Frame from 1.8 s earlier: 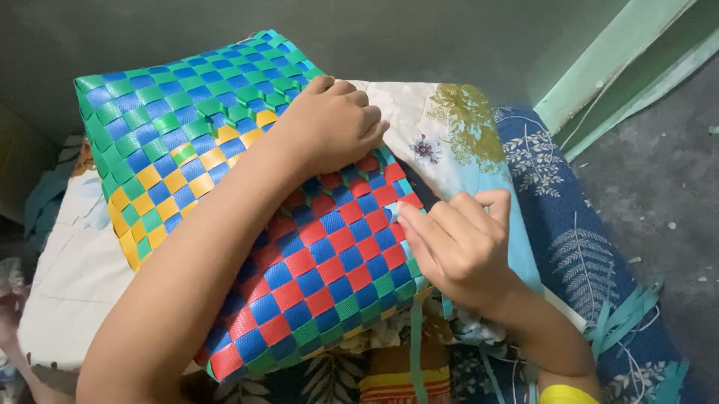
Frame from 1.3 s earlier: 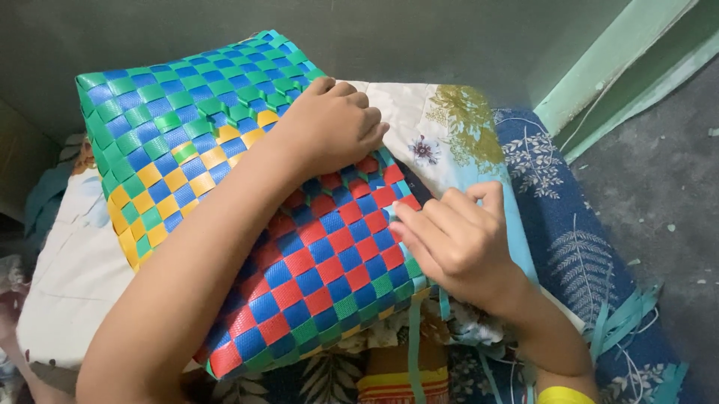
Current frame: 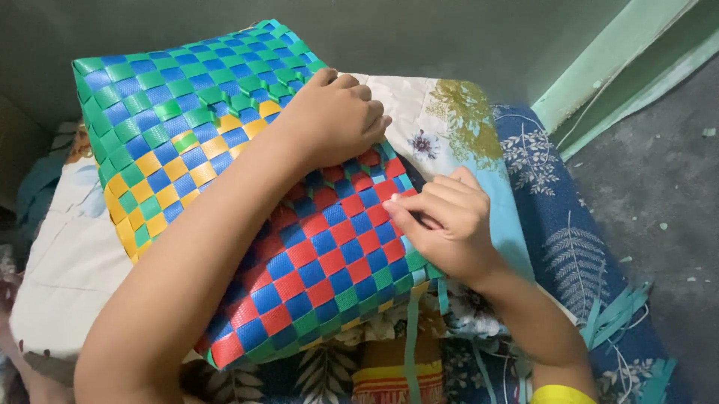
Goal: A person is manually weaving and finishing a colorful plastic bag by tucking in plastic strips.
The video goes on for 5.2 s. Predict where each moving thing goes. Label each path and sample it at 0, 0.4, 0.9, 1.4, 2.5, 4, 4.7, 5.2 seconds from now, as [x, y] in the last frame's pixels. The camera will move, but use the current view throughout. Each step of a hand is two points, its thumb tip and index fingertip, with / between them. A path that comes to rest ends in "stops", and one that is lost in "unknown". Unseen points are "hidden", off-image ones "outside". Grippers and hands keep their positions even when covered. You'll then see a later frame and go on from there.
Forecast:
long light blue plastic strip: [413, 309] [411, 311] [417, 315] [412, 310] [414, 300] [433, 303] [417, 303] [414, 298]
left hand: [386, 116]/[366, 113] [385, 116]/[364, 112] [388, 112]/[367, 111] [384, 111]/[364, 111] [384, 116]/[369, 113] [377, 118]/[371, 110] [374, 116]/[363, 116] [368, 119]/[371, 109]
right hand: [389, 199]/[398, 218] [392, 231]/[398, 209] [388, 263]/[395, 210] [366, 174]/[365, 160] [367, 192]/[383, 169] [363, 98]/[379, 93] [369, 136]/[400, 118] [370, 172]/[369, 129]

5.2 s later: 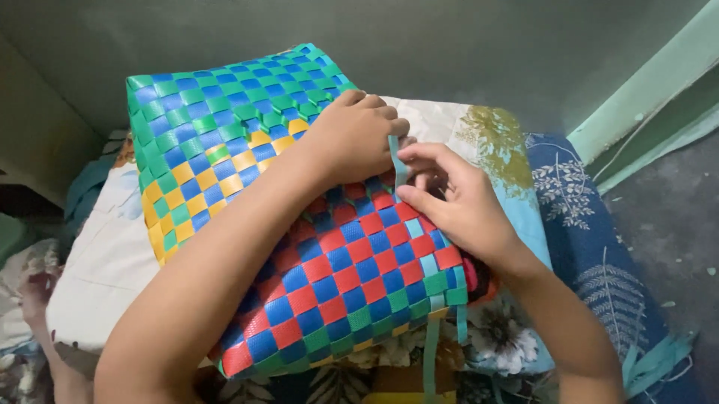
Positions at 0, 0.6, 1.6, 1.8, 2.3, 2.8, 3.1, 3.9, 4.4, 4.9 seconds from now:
right hand: [396, 195]/[397, 154] [419, 173]/[397, 150] [420, 203]/[412, 189] [419, 203]/[412, 188] [408, 201]/[404, 186] [402, 196]/[406, 188] [398, 200]/[410, 162] [406, 189]/[405, 185] [408, 193]/[406, 195] [404, 196]/[406, 198]

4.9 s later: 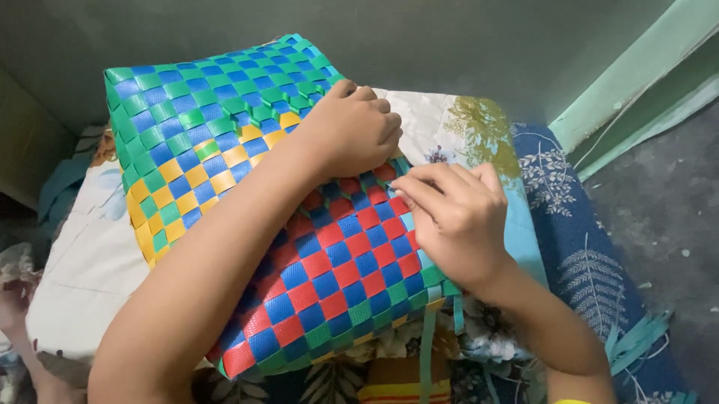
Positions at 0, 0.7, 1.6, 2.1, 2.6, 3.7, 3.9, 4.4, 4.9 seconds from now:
long light blue plastic strip: [429, 320] [431, 324] [440, 331] [443, 335] [437, 360] [431, 340] [433, 342] [430, 336] [427, 334]
left hand: [393, 130]/[383, 127] [394, 130]/[385, 128] [396, 132]/[385, 128] [410, 134]/[389, 138] [408, 133]/[393, 126] [399, 144]/[383, 138] [397, 142]/[387, 137] [401, 147]/[390, 139] [402, 141]/[389, 133]
right hand: [396, 185]/[397, 187] [391, 193]/[388, 189] [434, 229]/[440, 195] [446, 339]/[433, 358] [486, 329]/[493, 310] [384, 213]/[391, 191] [386, 212]/[394, 182] [390, 211]/[396, 197] [426, 358]/[461, 314]

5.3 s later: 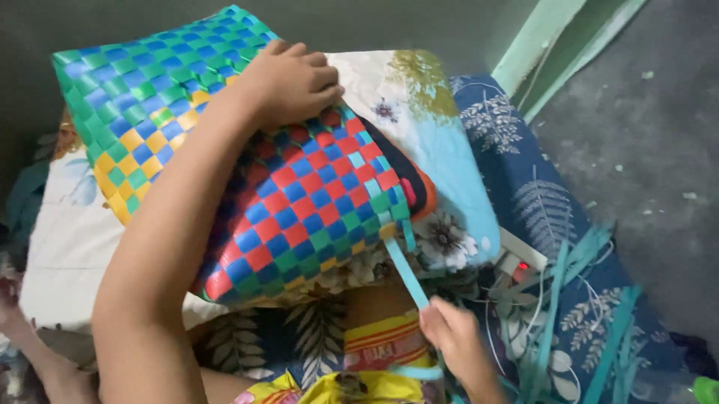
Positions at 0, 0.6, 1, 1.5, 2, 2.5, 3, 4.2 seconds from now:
multicolored woven plastic bag: [200, 121] [246, 129] [226, 142] [211, 140] [210, 152] [220, 152] [228, 156] [203, 118]
long light blue plastic strip: [418, 294] [651, 400] outside [588, 345] [548, 292] [527, 279] [489, 285] [439, 198]
left hand: [335, 92]/[326, 85] [324, 78]/[312, 79] [279, 66]/[270, 68] [296, 70]/[285, 63] [302, 74]/[293, 66] [297, 88]/[295, 78] [318, 74]/[301, 69] [363, 128]/[370, 101]
right hand: [432, 326]/[426, 331] outside outside [580, 377]/[570, 378] [548, 322]/[549, 325] [525, 294]/[535, 292] [484, 296]/[483, 292] [442, 208]/[448, 228]

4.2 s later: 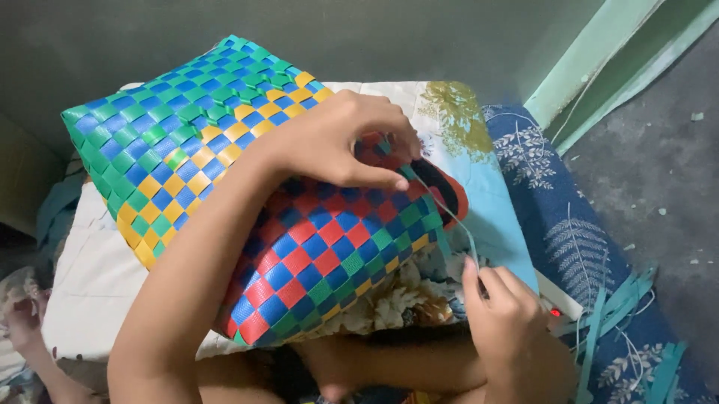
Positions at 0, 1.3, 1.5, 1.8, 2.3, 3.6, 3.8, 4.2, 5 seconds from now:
long light blue plastic strip: [473, 252] [417, 292] [435, 273] [461, 279] [416, 303] [407, 298] [406, 297] [404, 297] [407, 364]
left hand: [398, 184]/[408, 155] [387, 246]/[408, 252] [408, 219]/[415, 212] [395, 159]/[409, 122] [391, 160]/[383, 138] stops
right hand: [475, 264]/[482, 288] [429, 298]/[429, 275] [428, 285]/[420, 262] [469, 288]/[461, 320] [423, 306]/[418, 338] [415, 300]/[415, 333] [416, 298]/[417, 332] [413, 295]/[415, 331] [395, 284]/[398, 310]

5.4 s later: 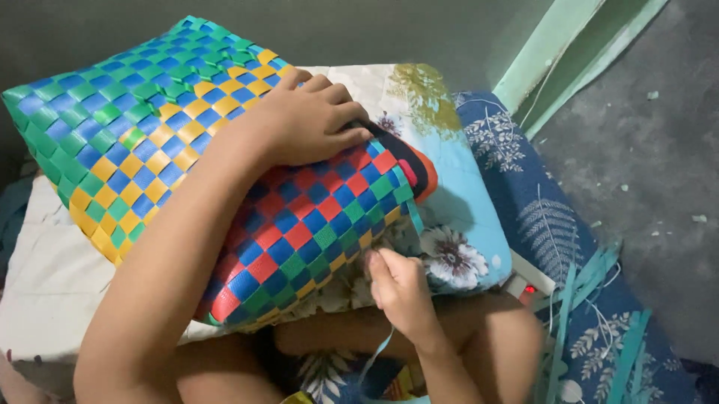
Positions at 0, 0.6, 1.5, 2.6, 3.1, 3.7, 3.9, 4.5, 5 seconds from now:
long light blue plastic strip: [388, 337] [362, 326] [346, 316] [357, 317] [354, 317] [376, 218] [383, 219] [353, 208] [343, 210]
right hand: [372, 261]/[378, 288] [369, 250]/[367, 275] [377, 250]/[369, 263] [370, 248]/[372, 251] [353, 228]/[374, 192] [365, 219]/[391, 199] [361, 220]/[396, 217] [352, 219]/[358, 197] [349, 225]/[347, 205]

